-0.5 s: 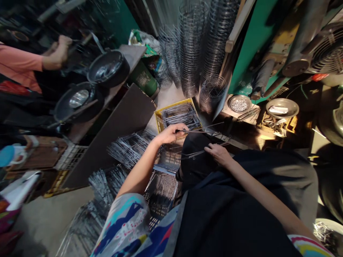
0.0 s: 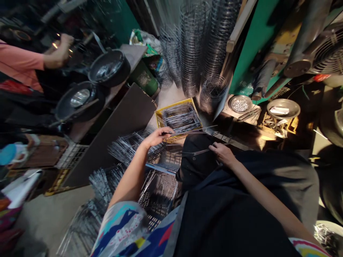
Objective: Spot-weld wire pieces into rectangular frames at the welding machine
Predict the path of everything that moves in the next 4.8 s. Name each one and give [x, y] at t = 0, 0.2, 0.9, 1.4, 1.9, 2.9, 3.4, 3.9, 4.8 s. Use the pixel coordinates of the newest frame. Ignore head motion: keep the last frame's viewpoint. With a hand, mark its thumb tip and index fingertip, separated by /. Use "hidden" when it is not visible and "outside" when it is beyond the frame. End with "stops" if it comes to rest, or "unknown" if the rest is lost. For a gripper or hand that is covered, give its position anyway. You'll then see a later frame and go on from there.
bunch of thin wire rods: [197, 141] [199, 142] [208, 147] [208, 153] [209, 154] [212, 156] stops
left hand: [173, 136]/[175, 135] [176, 132]/[179, 131] [194, 145]/[199, 139] [196, 152]/[199, 144] [194, 150]/[194, 152] unknown
right hand: [216, 150]/[210, 149] [214, 148]/[208, 147] [214, 157]/[208, 154] [218, 167]/[217, 165] [217, 167]/[216, 165] [293, 168]/[289, 164] outside outside unknown

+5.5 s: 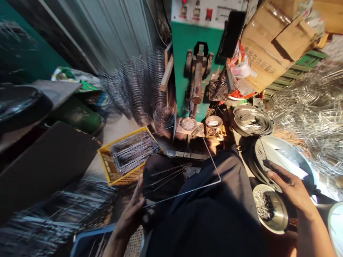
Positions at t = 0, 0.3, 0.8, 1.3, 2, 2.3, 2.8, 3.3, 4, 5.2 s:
rectangular wire frame: [180, 166] [191, 162] [201, 161] [201, 160] [201, 159] [198, 156] [197, 155] [197, 152] [196, 150] [199, 149]
straight wire rod: [265, 153] [227, 156] [202, 159] [201, 157] [202, 157] [198, 154] [198, 153] stops
left hand: [147, 199]/[140, 182] [162, 193]/[153, 176] [171, 187]/[166, 172] [173, 186]/[168, 171] [171, 184]/[169, 169] [170, 186]/[165, 170] [169, 185]/[169, 170] [169, 183]/[168, 166] [169, 182]/[163, 165] [170, 183]/[163, 164]
right hand: [268, 172]/[266, 163] [232, 188]/[228, 168] [206, 191]/[201, 174] [206, 191]/[200, 174] [207, 189]/[202, 172] [204, 192]/[197, 174] [206, 190]/[197, 172] [207, 186]/[197, 169] [205, 184]/[198, 166] [205, 183]/[198, 167]

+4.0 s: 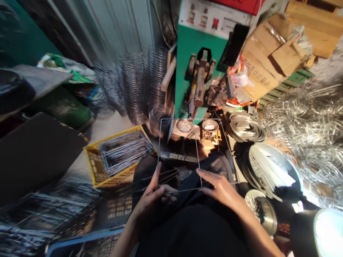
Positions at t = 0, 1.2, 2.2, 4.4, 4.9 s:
rectangular wire frame: [195, 153] [197, 153] [187, 104] hidden hidden
straight wire rod: [198, 153] [198, 154] [189, 102] hidden hidden
left hand: [166, 187]/[159, 168] [167, 188]/[159, 167] [169, 120]/[165, 113] unknown
right hand: [202, 190]/[196, 170] [202, 189]/[196, 172] [196, 120]/[196, 113] [255, 200]/[257, 198] [258, 203]/[258, 203]

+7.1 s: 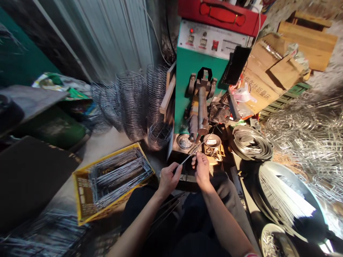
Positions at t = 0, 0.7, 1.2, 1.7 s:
rectangular wire frame: [194, 148] [194, 147] [193, 148] [198, 142]
left hand: [181, 166]/[180, 172] [180, 164]/[180, 171] [180, 162]/[180, 169] [184, 159]/[183, 165]
right hand: [198, 152]/[196, 158] [198, 150]/[196, 156] [198, 147]/[196, 154] [201, 146]/[201, 154]

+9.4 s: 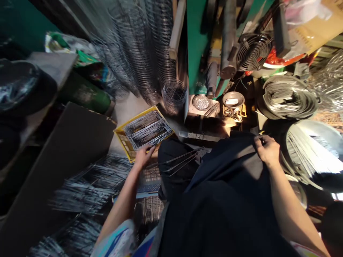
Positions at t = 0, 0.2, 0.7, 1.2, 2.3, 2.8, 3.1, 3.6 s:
rectangular wire frame: hidden hidden hidden hidden hidden [198, 153] [204, 150] [209, 153]
straight wire rod: hidden hidden hidden hidden [310, 155] [265, 160] [248, 161] [231, 152]
left hand: [155, 149]/[153, 148] [169, 159]/[166, 160] unknown
right hand: [256, 139]/[255, 139] [257, 139]/[256, 140] [281, 144]/[277, 144] [306, 163]/[310, 162] [316, 172]/[305, 166] [269, 194]/[264, 168] [251, 192]/[247, 168] [235, 184]/[227, 163]

